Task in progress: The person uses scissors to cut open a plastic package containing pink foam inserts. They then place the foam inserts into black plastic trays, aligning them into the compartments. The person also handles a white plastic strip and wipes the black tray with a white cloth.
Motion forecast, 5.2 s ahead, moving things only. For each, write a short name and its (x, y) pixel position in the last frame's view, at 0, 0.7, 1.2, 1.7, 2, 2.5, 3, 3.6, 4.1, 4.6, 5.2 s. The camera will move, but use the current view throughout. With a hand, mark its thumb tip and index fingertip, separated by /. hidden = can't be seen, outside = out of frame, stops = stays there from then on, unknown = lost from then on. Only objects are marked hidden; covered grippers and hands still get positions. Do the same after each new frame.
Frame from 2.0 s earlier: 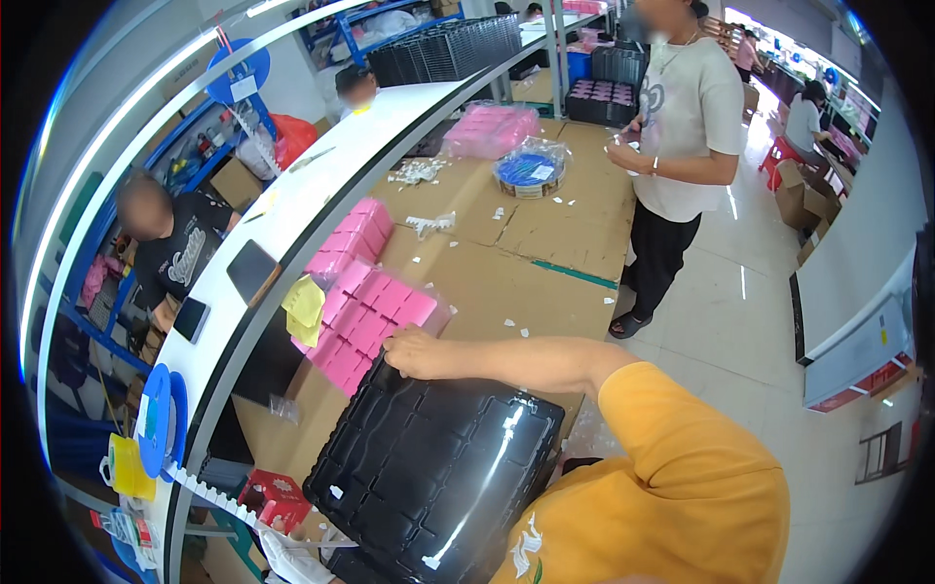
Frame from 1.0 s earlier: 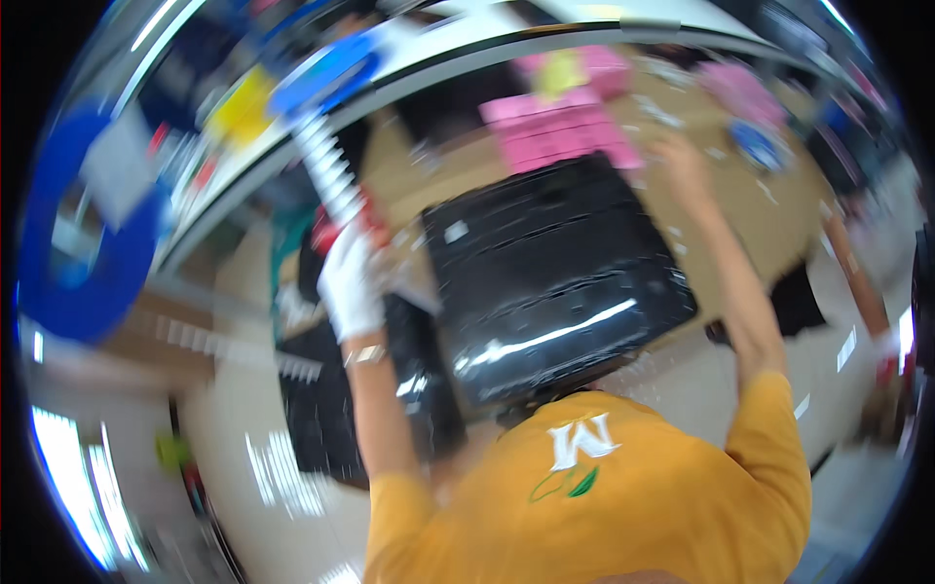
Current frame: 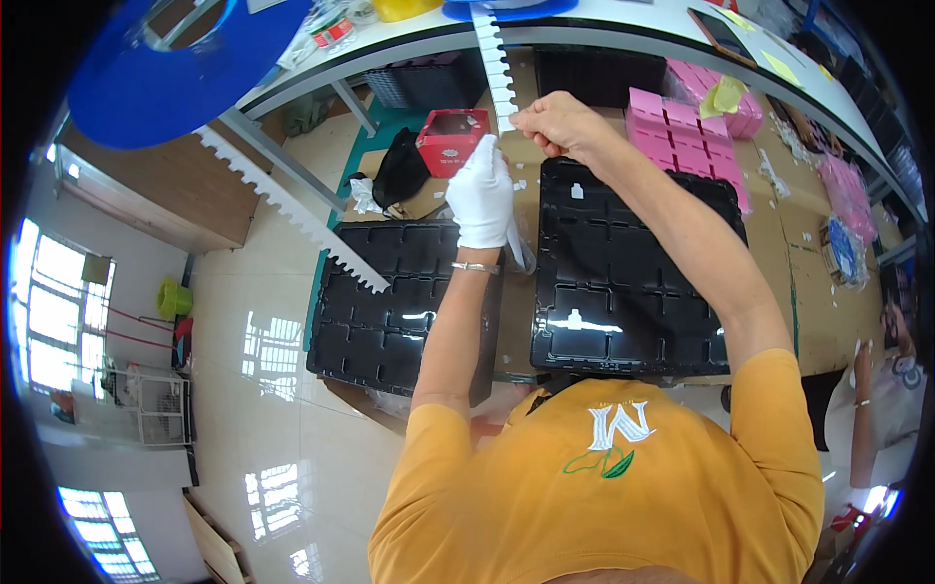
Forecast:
white notched tape strip: (501, 96) (487, 109) (486, 104) (545, 101) (538, 106) stops
small white backing tab: (577, 191) (577, 191) (577, 191) (577, 191) (563, 191) (566, 194) (567, 193) (567, 193) (568, 192) (566, 233) hidden
small white backing tab: (507, 123) (723, 211) stops
left hand: (495, 154)/(492, 139) (467, 179)/(465, 168) (466, 183)/(463, 172) (557, 190)/(556, 183) (555, 178)/(547, 169) (559, 189)/(553, 187) (558, 189)/(557, 185) (556, 185)/(556, 178) (560, 186)/(555, 181) (542, 227)/(545, 219) (527, 327)/(528, 317)
right hand: (507, 120)/(522, 131) (721, 209)/(727, 206) (709, 202)/(708, 196) (718, 216)/(715, 203) (718, 215)/(713, 196) (724, 218)/(716, 201) (743, 226)/(732, 212) (747, 248)/(739, 233) (750, 253)/(747, 238) (767, 280)/(760, 253) (594, 318)/(578, 312)

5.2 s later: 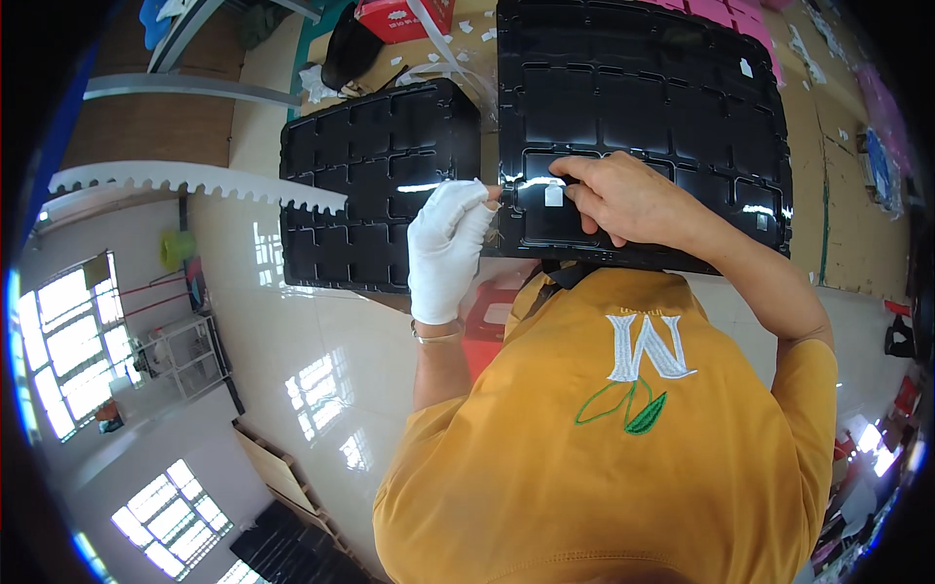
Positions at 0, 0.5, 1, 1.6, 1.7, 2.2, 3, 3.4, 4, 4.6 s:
small white backing tab: (554, 194) (554, 194) (554, 199) (667, 187) (788, 139) hidden hidden hidden hidden hidden
small white backing tab: (745, 67) (745, 67) (745, 67) (745, 67) (745, 67) (740, 70) (742, 71) (802, 133) hidden hidden
left hand: (491, 206)/(491, 193) (505, 216)/(502, 205) (504, 220)/(505, 209) (504, 229)/(494, 204) (489, 220)/(485, 204) (471, 197)/(470, 171) (468, 193)/(464, 172) (452, 188)/(450, 170) (426, 208)/(413, 199) (431, 186)/(411, 172)
right hand: (580, 190)/(562, 180) (587, 196)/(573, 180) (572, 189)/(575, 183) (697, 185)/(698, 180) (801, 150)/(800, 146) (759, 74)/(741, 61) (741, 64)/(744, 64) (807, 139)/(808, 133) (787, 69)/(790, 55) (743, 63)/(742, 56)

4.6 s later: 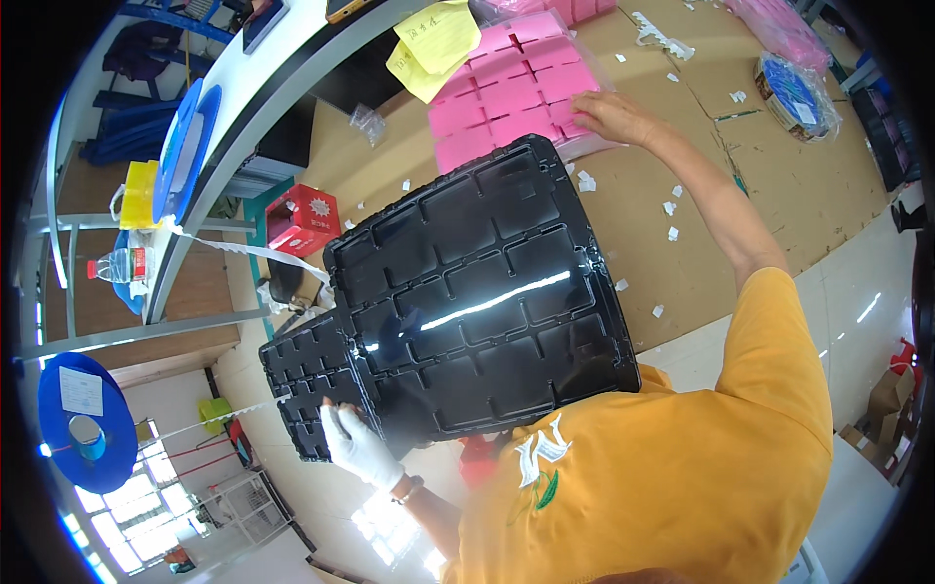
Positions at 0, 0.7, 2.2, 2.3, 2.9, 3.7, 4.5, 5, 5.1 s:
pink foam insert sheet: (511, 95) (516, 85) (443, 259) (447, 267) (470, 301) (457, 296) (448, 287) (476, 214) (472, 223)
left hand: (342, 409)/(330, 399) (476, 139)/(446, 99) (382, 362)/(384, 364) (387, 371)/(389, 374) (419, 415)/(422, 420) (313, 344)/(310, 341) (310, 361)/(309, 363) (327, 230)/(318, 215) (334, 246)/(315, 228)
right hand: (580, 121)/(579, 111) (541, 52)/(543, 51) (592, 306)/(563, 308) (594, 317)/(567, 319) (608, 373)/(595, 369) (489, 405)/(472, 381) (388, 158)/(388, 126) (491, 77)/(507, 65) (501, 89)/(528, 78)

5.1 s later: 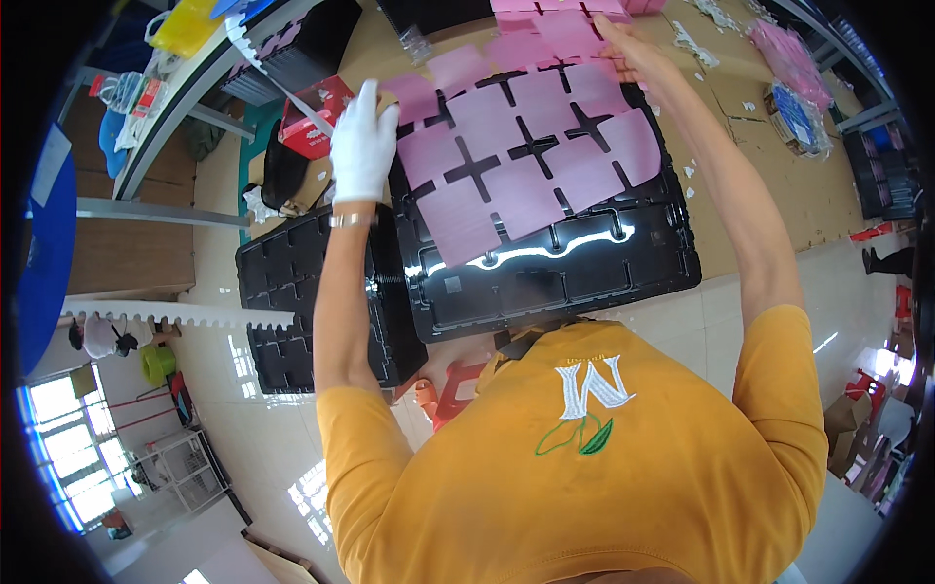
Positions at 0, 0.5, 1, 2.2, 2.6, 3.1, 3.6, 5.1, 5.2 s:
pink foam insert sheet: (523, 139) (527, 151) (527, 146) (532, 188) (532, 197) (532, 197) (532, 197) (539, 194) (541, 193)
left hand: (395, 113)/(381, 90) (461, 268)/(421, 208) (431, 263)/(439, 241) (426, 323)/(438, 316) (452, 364)/(415, 339) (478, 348)/(458, 296) (490, 348)/(475, 297) (398, 217)/(398, 211) (386, 220)/(387, 212)
right hand: (598, 26)/(606, 32) (637, 134)/(638, 93) (644, 127)/(637, 117) (663, 244)/(675, 177) (714, 245)/(716, 207) (685, 274)/(666, 248) (666, 287)/(667, 256) (681, 165)/(675, 167) (677, 161)/(671, 165)

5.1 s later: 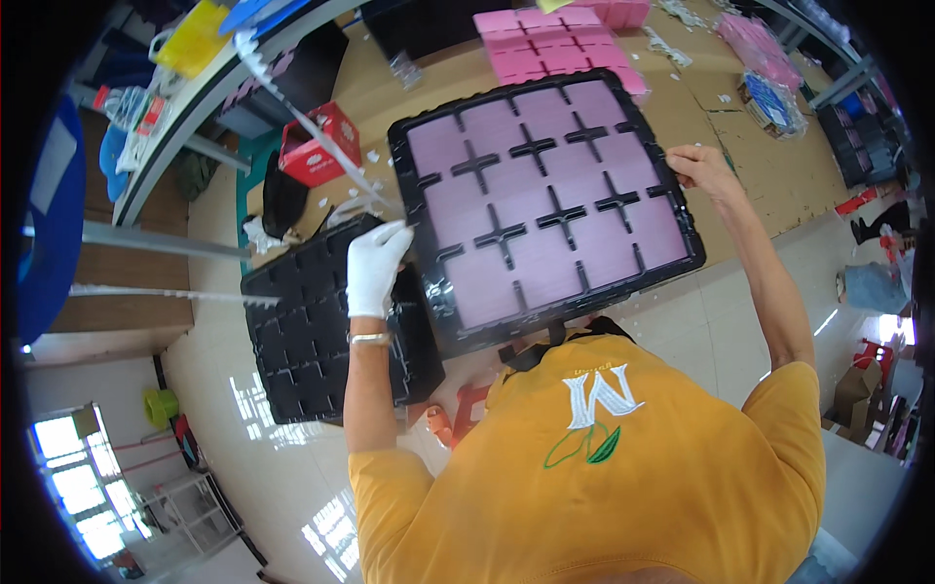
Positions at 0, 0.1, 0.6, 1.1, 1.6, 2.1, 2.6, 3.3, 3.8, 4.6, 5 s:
black plastic tray: (541, 201) (544, 199) (719, 134) (710, 187) (714, 176) stops
pink foam insert sheet: (541, 199) (544, 196) (719, 132) (710, 187) (714, 176) stops
bagged stack of pink foam: (555, 47) (555, 47) (555, 47) (555, 47) (559, 56) (495, 64) (457, 96) (487, 79) (487, 68) stops
left hand: (405, 234)/(403, 229) (394, 237)/(393, 231) (636, 129)/(628, 135) (677, 181)/(665, 182) (486, 76)/(462, 80) (450, 94)/(428, 99) (387, 153)/(367, 161) (388, 124)/(372, 133) (413, 116)/(403, 97) (732, 212)/(715, 187) (749, 233)/(732, 202)
right hand: (667, 157)/(661, 160) (663, 154)/(658, 159) (773, 141)/(765, 138) (747, 176)/(744, 174) (613, 76)/(604, 93) (522, 114)/(511, 138) (526, 77)/(536, 82) (558, 112)/(561, 117) (663, 197)/(660, 194) (689, 196)/(680, 194) (726, 185)/(713, 185)

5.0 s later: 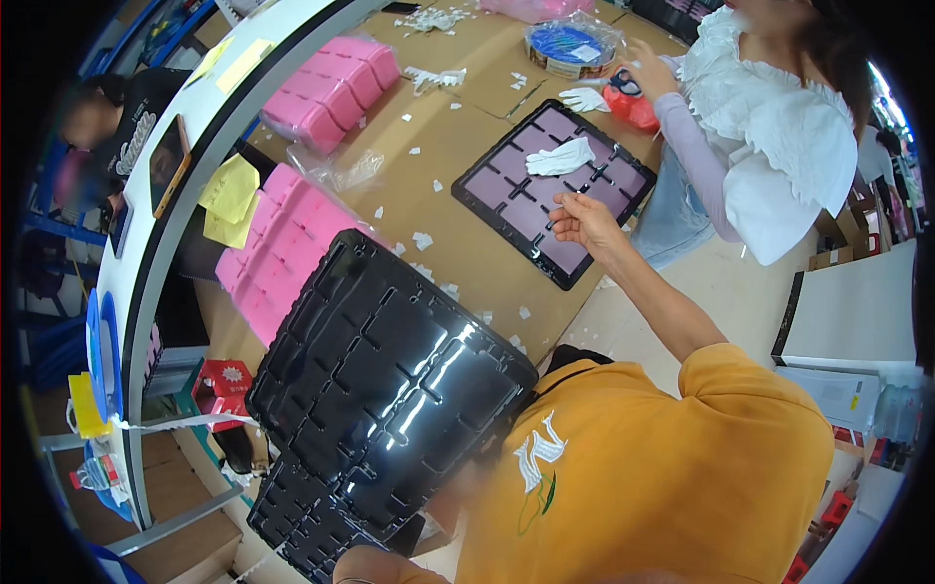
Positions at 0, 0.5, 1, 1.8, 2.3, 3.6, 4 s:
loose white glove: hidden hidden hidden hidden hidden (150, 528) (252, 534)
left hand: (406, 570)/(387, 539) (368, 525)/(346, 506) (261, 509)/(245, 499) (134, 498)/(134, 500) (125, 489)/(132, 494) (153, 555)/(144, 545) (247, 573)/(234, 545)
right hand: (561, 197)/(551, 202) (499, 183)/(483, 198) (446, 109)/(410, 117) (517, 215)/(503, 213) (529, 278)/(516, 281) (526, 246)/(518, 247) (371, 349)/(346, 326)

